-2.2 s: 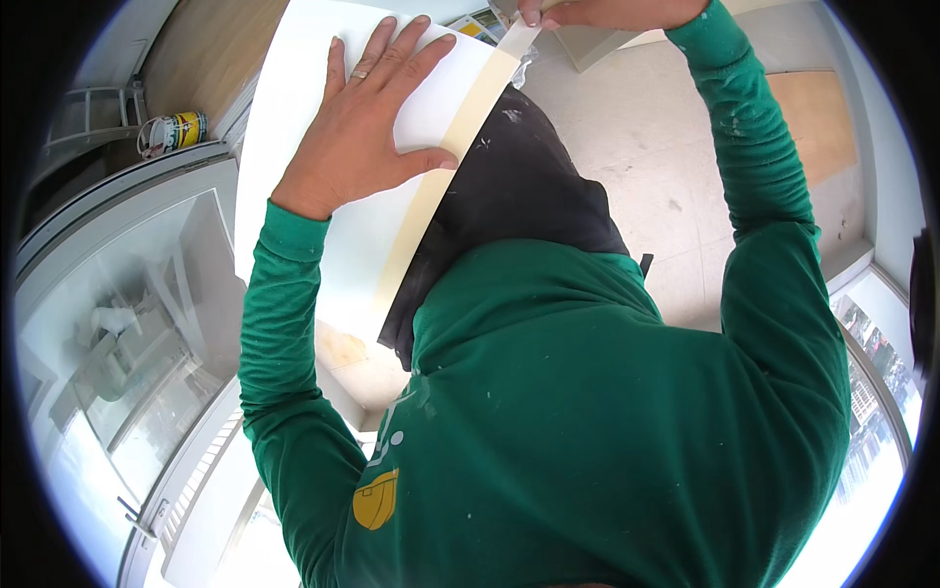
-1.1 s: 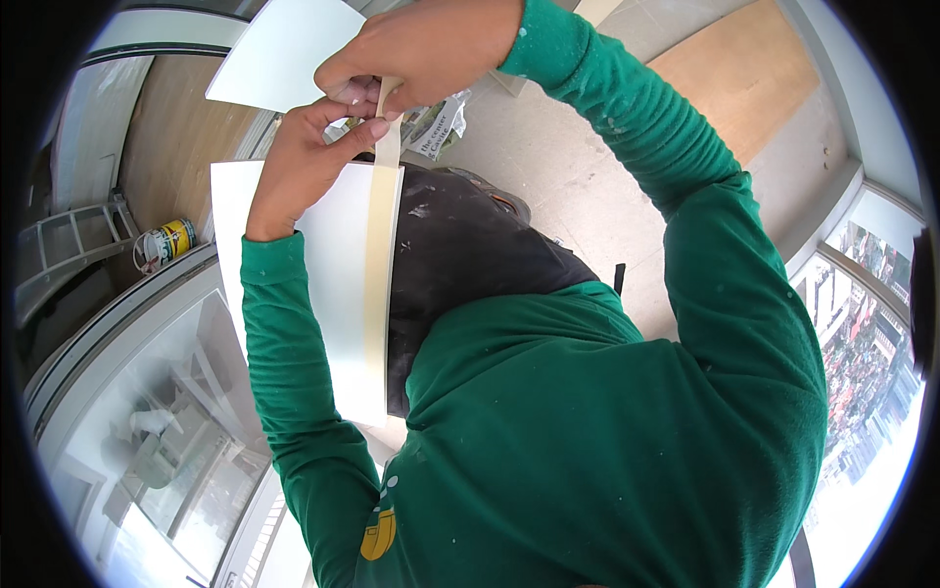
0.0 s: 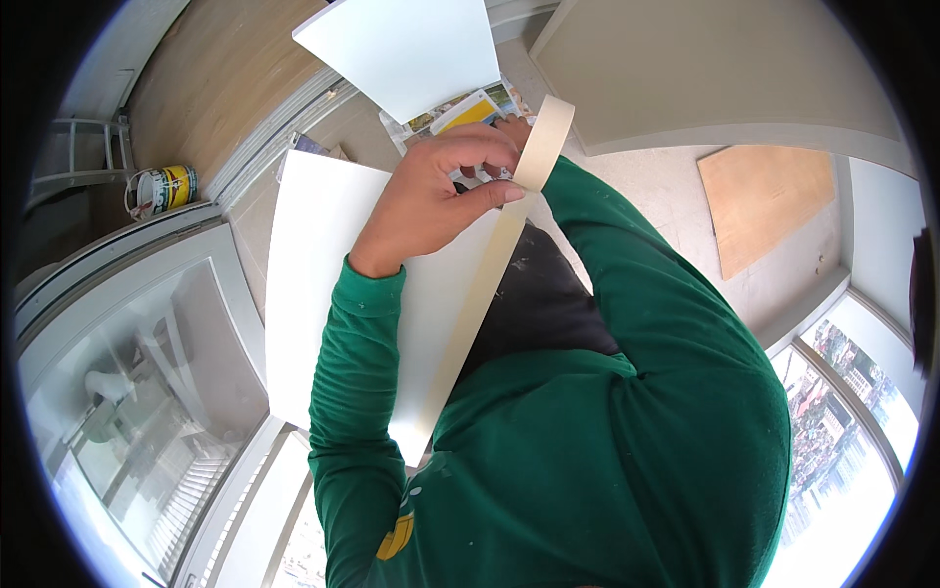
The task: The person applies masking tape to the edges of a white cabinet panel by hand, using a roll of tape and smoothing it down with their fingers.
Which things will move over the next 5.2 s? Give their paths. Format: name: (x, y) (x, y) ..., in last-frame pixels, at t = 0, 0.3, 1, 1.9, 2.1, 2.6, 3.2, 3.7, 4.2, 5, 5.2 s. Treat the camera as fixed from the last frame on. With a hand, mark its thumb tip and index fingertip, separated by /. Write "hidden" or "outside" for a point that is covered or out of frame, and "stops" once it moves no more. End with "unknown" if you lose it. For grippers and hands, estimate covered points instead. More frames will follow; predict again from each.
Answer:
roll of beige masking tape: (543, 143) (556, 144) (539, 141) (552, 134) (558, 140) (573, 154) (574, 165) (561, 190) (508, 209) (509, 191) (512, 201)
small metal cutter blade: hidden hidden hidden (594, 209) (546, 245) (523, 236) (525, 232) (533, 235) (535, 228) (534, 219) (537, 214)
left hand: (518, 193)/(512, 174) (528, 195)/(525, 171) (511, 194)/(519, 167) (531, 177)/(528, 163) (534, 186)/(532, 170) (551, 206)/(540, 182) (541, 217)/(540, 191) (526, 243)/(529, 218) (498, 263)/(504, 242) (504, 244)/(510, 226) (504, 252)/(510, 236)
right hand: (509, 148)/(509, 139) (514, 156)/(515, 147) (495, 159)/(498, 150) (599, 219)/(581, 209) (560, 251)/(549, 254) (537, 243)/(541, 257) (535, 232)/(544, 257) (535, 229)/(537, 250) (532, 224)/(536, 245) (536, 218)/(534, 237) (537, 215)/(539, 235)

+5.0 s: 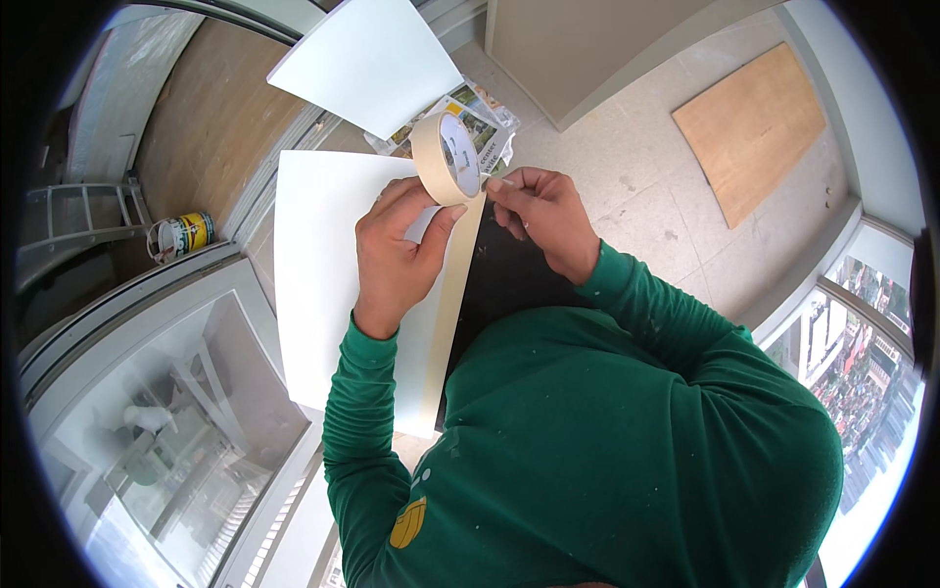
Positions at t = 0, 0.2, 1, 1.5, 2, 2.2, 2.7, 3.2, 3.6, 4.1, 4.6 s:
roll of beige masking tape: (446, 159) (454, 168) (442, 108) (474, 90) (479, 90) (480, 90) (434, 157) (227, 315) (230, 371) (239, 412) (278, 446)
small metal cutter blade: (488, 184) (490, 179) (474, 179) (475, 177) (475, 175) (476, 175) (482, 162) (549, 116) (533, 141) (514, 171) hidden
left hand: (455, 205)/(454, 188) (459, 214)/(458, 197) (452, 146)/(446, 131) (474, 124)/(468, 114) (477, 124)/(467, 112) (475, 129)/(469, 116) (451, 200)/(447, 185) (237, 321)/(226, 307) (237, 376)/(226, 365) (244, 418)/(234, 409) (277, 450)/(279, 442)

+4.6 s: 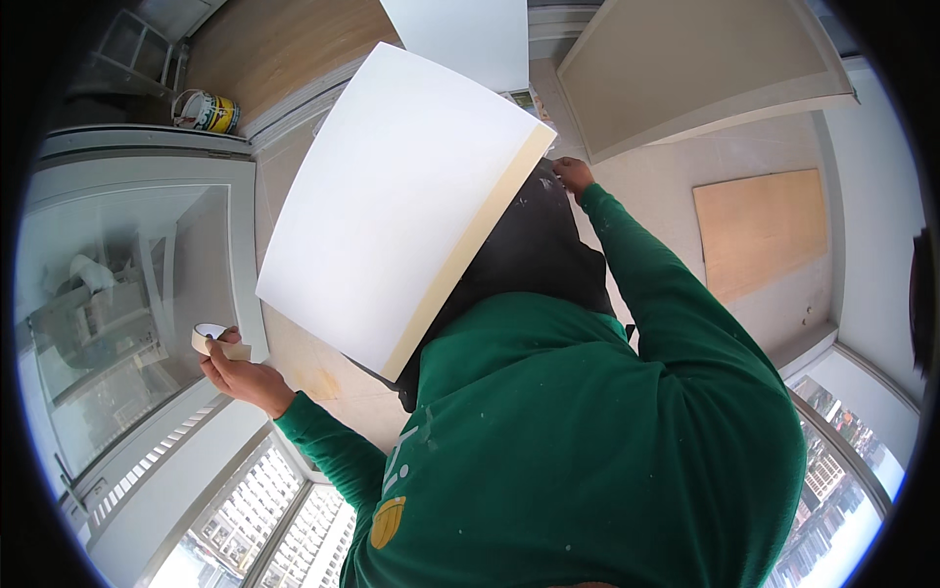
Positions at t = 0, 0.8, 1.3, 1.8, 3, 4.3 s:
white cabinet panel with taped edge: (399, 206) (395, 199) (402, 215) (399, 208) (391, 222) (425, 190)
roll of beige masking tape: (213, 340) (287, 305) (292, 288) (289, 288) (261, 325) (497, 32)
left hand: (210, 343)/(215, 336) (297, 282)/(291, 288) (307, 263)/(293, 279) (308, 259)/(287, 279) (231, 360)/(256, 303) (318, 298)/(316, 287)
right hand: (547, 159)/(545, 166) (532, 213)/(523, 163) (460, 337)/(427, 315) (452, 343)/(422, 331) (365, 174)/(344, 159) (495, 40)/(499, 38)

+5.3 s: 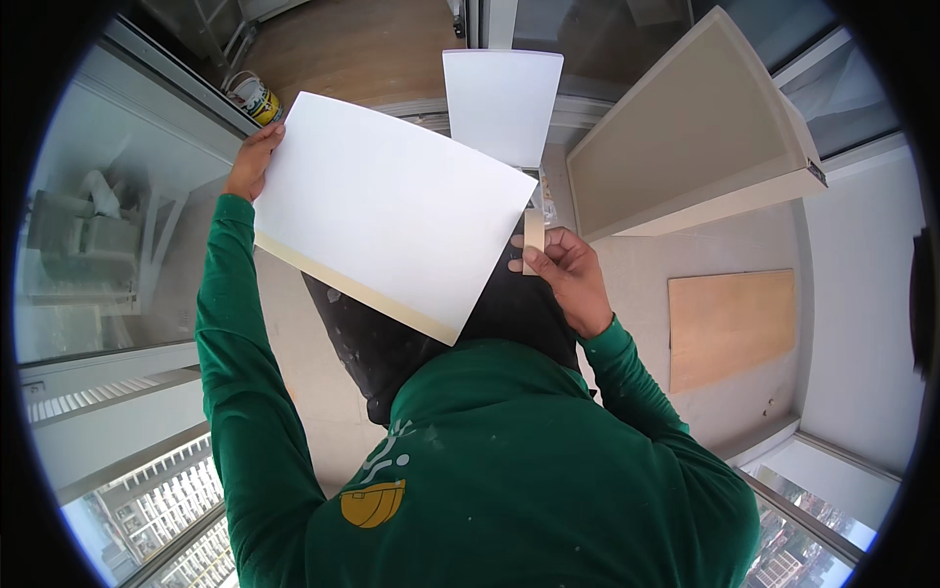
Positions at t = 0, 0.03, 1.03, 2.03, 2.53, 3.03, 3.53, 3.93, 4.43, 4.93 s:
white cabinet panel with taped edge: (385, 210) (384, 213) (391, 248) (377, 239) stops
roll of beige masking tape: (533, 241) (539, 244) (548, 236) (433, 201) (433, 203) (423, 169) (423, 127) (426, 123) stops
left hand: (283, 127)/(290, 125) (286, 125)/(293, 123) (359, 108)/(367, 105) (394, 137)/(413, 155) (408, 152)/(410, 150) (390, 120)/(391, 119) (398, 82)/(396, 77) stops
right hand: (532, 246)/(535, 237) (542, 247)/(543, 241) (539, 237)/(541, 235) (434, 246)/(435, 230) (434, 236)/(434, 222) (418, 206)/(426, 185) (415, 156)/(410, 130) (414, 144)/(408, 125) (414, 141)/(406, 118) (414, 139)/(405, 118)

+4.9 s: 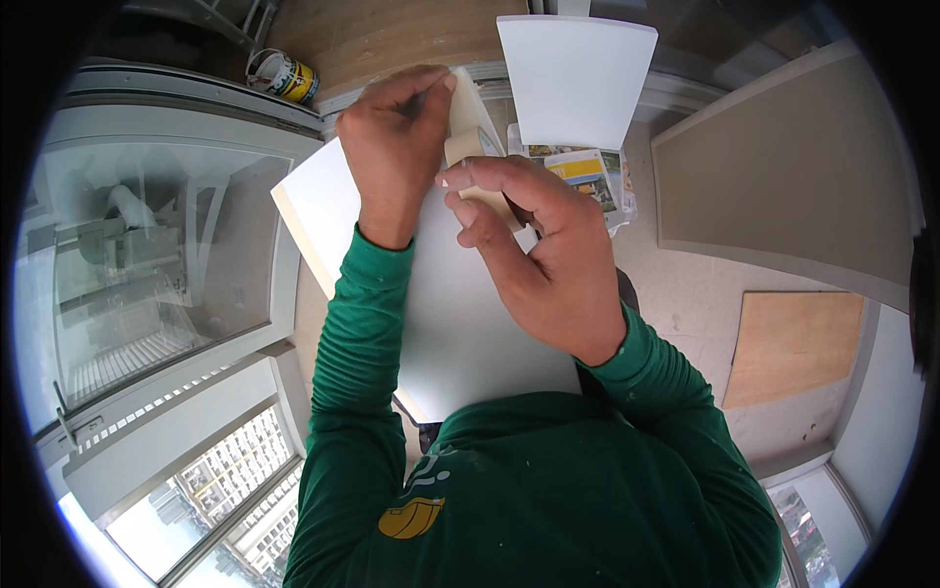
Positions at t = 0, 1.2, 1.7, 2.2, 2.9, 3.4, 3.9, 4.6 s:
roll of beige masking tape: (482, 176) (486, 173) (486, 174) (484, 174) (486, 170) (478, 166) (503, 255) (549, 340)
left hand: (446, 82)/(435, 73) (454, 82)/(437, 63) (437, 80)/(418, 46) (440, 63)/(436, 57) (450, 50)/(452, 74) (464, 69)/(451, 82) (453, 73)/(443, 82) (456, 74)/(445, 81)
right hand: (467, 211)/(449, 178) (470, 203)/(452, 169) (473, 206)/(456, 177) (469, 208)/(456, 179) (466, 208)/(455, 176) (477, 215)/(461, 177) (504, 281)/(480, 245) (536, 323)/(511, 293)

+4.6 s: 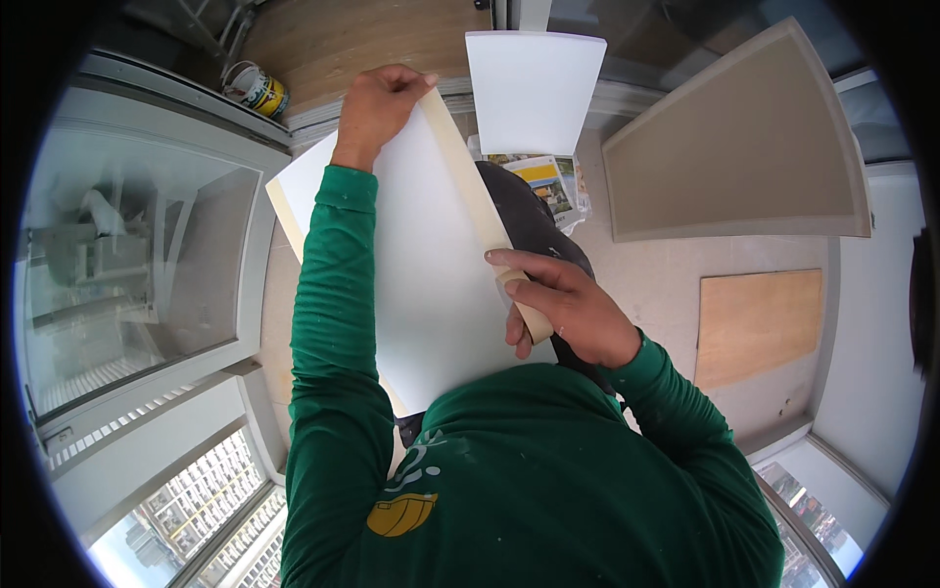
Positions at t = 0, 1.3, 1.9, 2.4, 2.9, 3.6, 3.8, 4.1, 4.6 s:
left hand: (433, 78)/(421, 86) (433, 143)/(438, 108) (434, 149)/(446, 115) unknown
right hand: (513, 286)/(486, 266) (514, 271)/(488, 263) (514, 277)/(488, 266) (520, 269)/(490, 263) (528, 257)/(491, 253) (531, 254)/(494, 250) stops

